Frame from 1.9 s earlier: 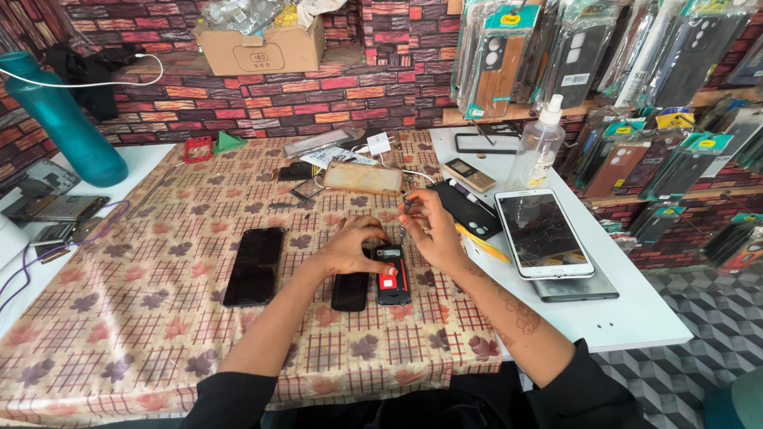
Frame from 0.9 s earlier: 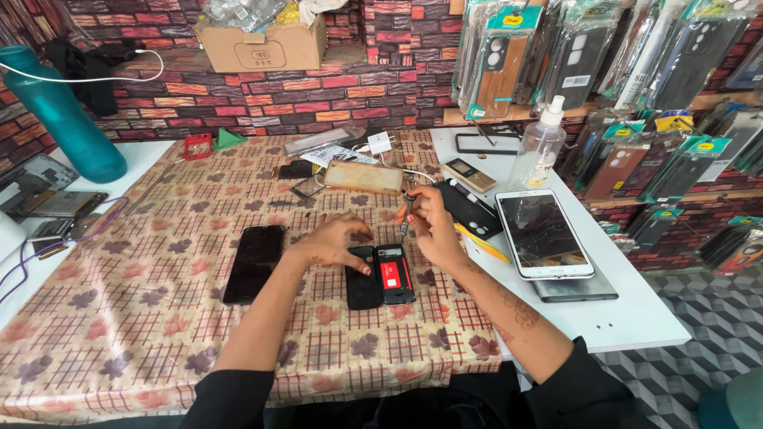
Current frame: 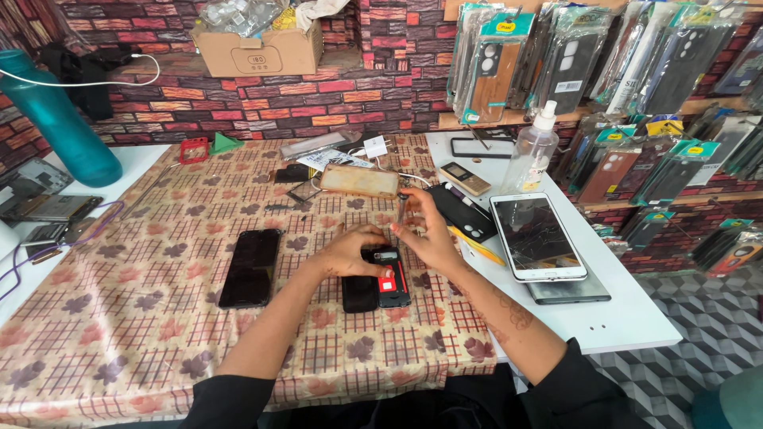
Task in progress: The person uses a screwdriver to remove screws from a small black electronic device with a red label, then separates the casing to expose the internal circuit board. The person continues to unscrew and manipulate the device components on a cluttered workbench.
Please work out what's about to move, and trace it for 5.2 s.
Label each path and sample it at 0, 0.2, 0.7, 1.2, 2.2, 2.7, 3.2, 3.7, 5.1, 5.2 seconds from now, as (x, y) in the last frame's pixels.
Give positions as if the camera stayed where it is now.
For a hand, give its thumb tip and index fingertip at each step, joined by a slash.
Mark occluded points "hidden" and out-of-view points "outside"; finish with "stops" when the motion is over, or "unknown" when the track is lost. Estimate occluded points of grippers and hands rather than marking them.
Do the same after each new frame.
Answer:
right hand: (394, 227)/(404, 192) (403, 220)/(407, 186) (408, 222)/(409, 190) (401, 222)/(405, 188) (391, 231)/(394, 198) (406, 226)/(403, 188) (414, 223)/(415, 183) (410, 219)/(422, 184) (407, 223)/(427, 195) (401, 226)/(419, 194)

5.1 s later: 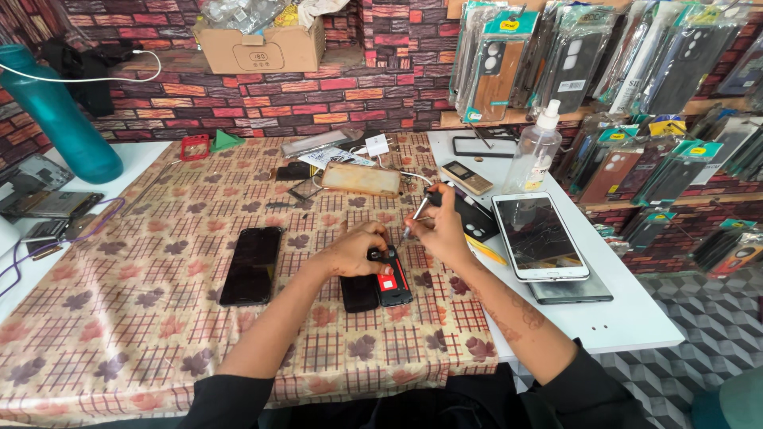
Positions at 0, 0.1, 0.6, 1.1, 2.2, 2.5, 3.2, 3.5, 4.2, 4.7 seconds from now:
black phone casing with red label: (391, 276) (390, 276) (387, 274) (383, 262) (380, 239) (379, 239) (377, 233) (375, 233) stops
silver and black screwdriver: (417, 214) (414, 216) (416, 218) (421, 219) (420, 217) (420, 216) (418, 221) (417, 225) (413, 221) (399, 241)
left hand: (386, 274)/(382, 255) (386, 274)/(381, 255) (382, 272)/(382, 255) (386, 264)/(379, 241) (382, 271)/(385, 229) (383, 272)/(383, 227) (380, 265)/(374, 230) (378, 264)/(372, 227) (377, 263)/(371, 230) (373, 261)/(366, 224)
right hand: (410, 221)/(430, 193) (404, 224)/(422, 191) (409, 225)/(426, 194) (415, 225)/(425, 204) (409, 219)/(426, 201) (412, 219)/(429, 200) (409, 225)/(428, 209) (407, 228)/(425, 217) (405, 225)/(422, 211) (396, 246)/(398, 236)

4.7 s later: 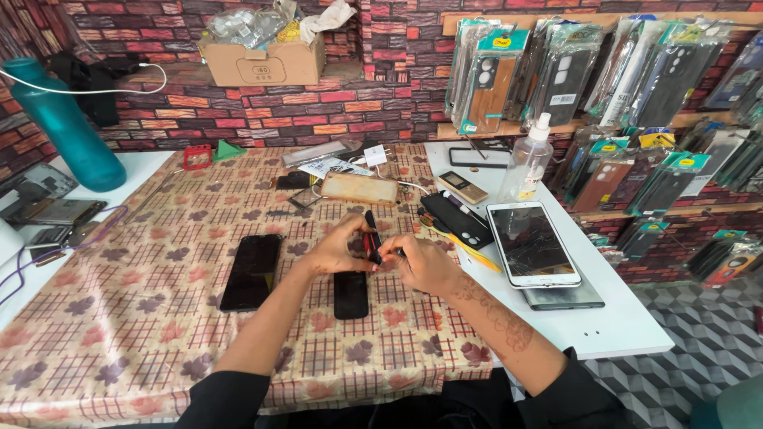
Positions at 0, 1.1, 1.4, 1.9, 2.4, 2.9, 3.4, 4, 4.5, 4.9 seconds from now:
black phone casing with red label: (371, 238) (371, 240) (372, 241) (371, 240) (373, 243) (370, 246) (370, 248) (373, 248) (379, 255) (380, 255)
silver and black screwdriver: (397, 251) (402, 242) (406, 241) (412, 245) (410, 246) (412, 249) (410, 247) (413, 229) (422, 222) (422, 221)
left hand: (372, 271)/(365, 235) (376, 269)/(368, 231) (376, 270)/(371, 225) (370, 267)/(367, 232) (374, 268)/(373, 231) (367, 270)/(367, 233) (368, 253)/(370, 240) (378, 272)/(369, 235) (371, 284)/(382, 236) (371, 286)/(385, 238)
right hand: (394, 256)/(396, 246) (394, 246)/(401, 238) (396, 246)/(403, 240) (397, 249)/(411, 244) (398, 252)/(412, 246) (397, 254)/(411, 249) (398, 256)/(411, 248) (404, 232)/(416, 220) (418, 219)/(427, 208) (415, 217)/(426, 206)

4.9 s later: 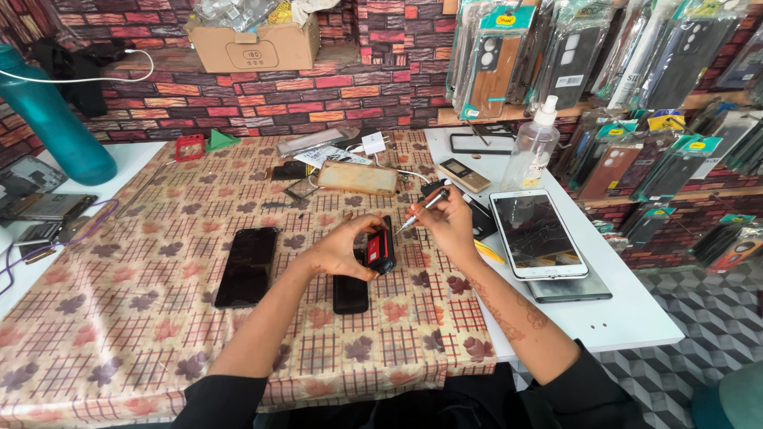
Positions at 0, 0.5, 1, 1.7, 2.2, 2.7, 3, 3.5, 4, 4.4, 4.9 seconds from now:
black phone casing with red label: (380, 245) (382, 249) (381, 253) (378, 254) (377, 235) (377, 234) (374, 234) (376, 243) (368, 232) (369, 232) (359, 228)
silver and black screwdriver: (423, 210) (422, 213) (414, 222) (414, 223) (425, 215) (424, 216) (419, 224) (414, 228) (427, 218) (424, 222) (416, 237)
left hand: (372, 278)/(385, 228) (378, 279)/(379, 225) (389, 283)/(382, 226) (374, 285)/(384, 228) (375, 264)/(372, 213) (374, 263)/(370, 213) (373, 264)/(371, 213) (370, 271)/(370, 215) (364, 250)/(361, 204) (365, 248)/(361, 204) (364, 234)/(358, 201)
right hand: (417, 206)/(428, 194) (413, 214)/(424, 205) (404, 228)/(413, 218) (405, 226)/(414, 218) (419, 211)/(434, 205) (416, 216)/(432, 209) (404, 228)/(424, 223) (402, 231)/(415, 224) (418, 218)/(438, 214) (413, 223)/(434, 218) (397, 250)/(412, 241)

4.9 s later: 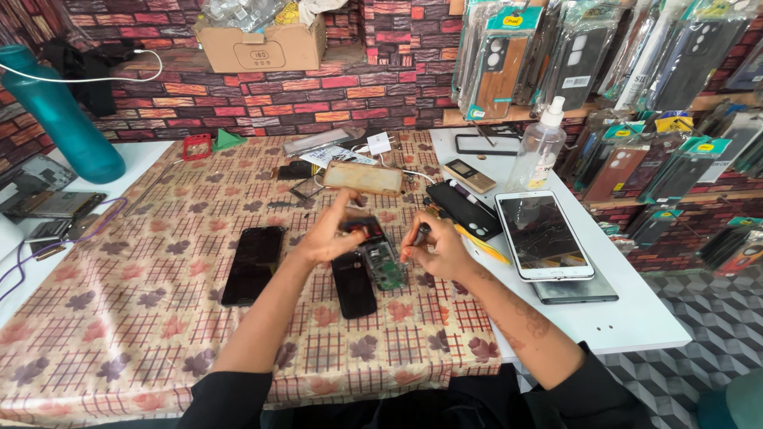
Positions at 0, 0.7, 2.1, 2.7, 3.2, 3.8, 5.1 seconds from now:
black phone casing with red label: (361, 228) (359, 216) (355, 218) (345, 232) (342, 210) (336, 221) (377, 223)
silver and black screwdriver: (418, 237) (405, 222) (444, 194) (424, 214) stops
left hand: (366, 233)/(361, 201) (362, 225)/(361, 213) (363, 219)/(365, 219) (353, 248)/(331, 206) (329, 206)/(332, 199) (319, 209)/(319, 204) (344, 201)/(352, 207)
right hand: (400, 250)/(415, 241) (398, 231)/(407, 232) (440, 185)/(441, 201) (419, 198)/(429, 211) (414, 205)/(427, 217) (410, 211)/(429, 224) (408, 220)/(411, 210)

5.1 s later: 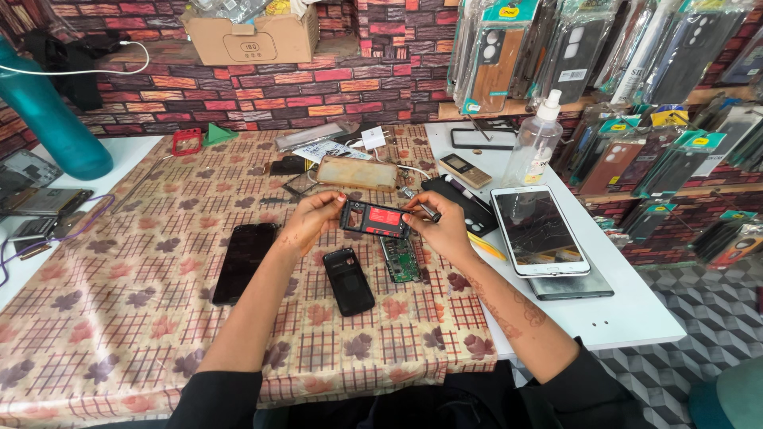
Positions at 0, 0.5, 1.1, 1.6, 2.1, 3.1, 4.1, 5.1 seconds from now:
black phone casing with red label: (374, 219) (377, 214) (385, 211) (387, 214) (387, 215) (387, 212) (351, 206) (356, 223)
silver and black screwdriver: (421, 206) (426, 203) (433, 205) (433, 205) (432, 205) (433, 205) (410, 209) (402, 222)
small black phone back cover: (348, 281) (348, 281) (341, 275) (315, 275) (313, 280) (313, 272) (334, 271) (334, 271)
left hand: (341, 197)/(349, 203) (342, 197)/(346, 198) (341, 248)/(343, 239) (331, 247)/(337, 240) (347, 265)/(343, 251) (324, 254)/(320, 240) (355, 218)/(360, 214) (365, 236)/(363, 228)
right hand: (406, 216)/(409, 206) (409, 213)/(412, 204) (413, 208)/(416, 201) (413, 210)/(416, 201) (411, 210)/(415, 202) (411, 207)/(414, 199) (401, 216)/(395, 207) (395, 229)/(399, 239)

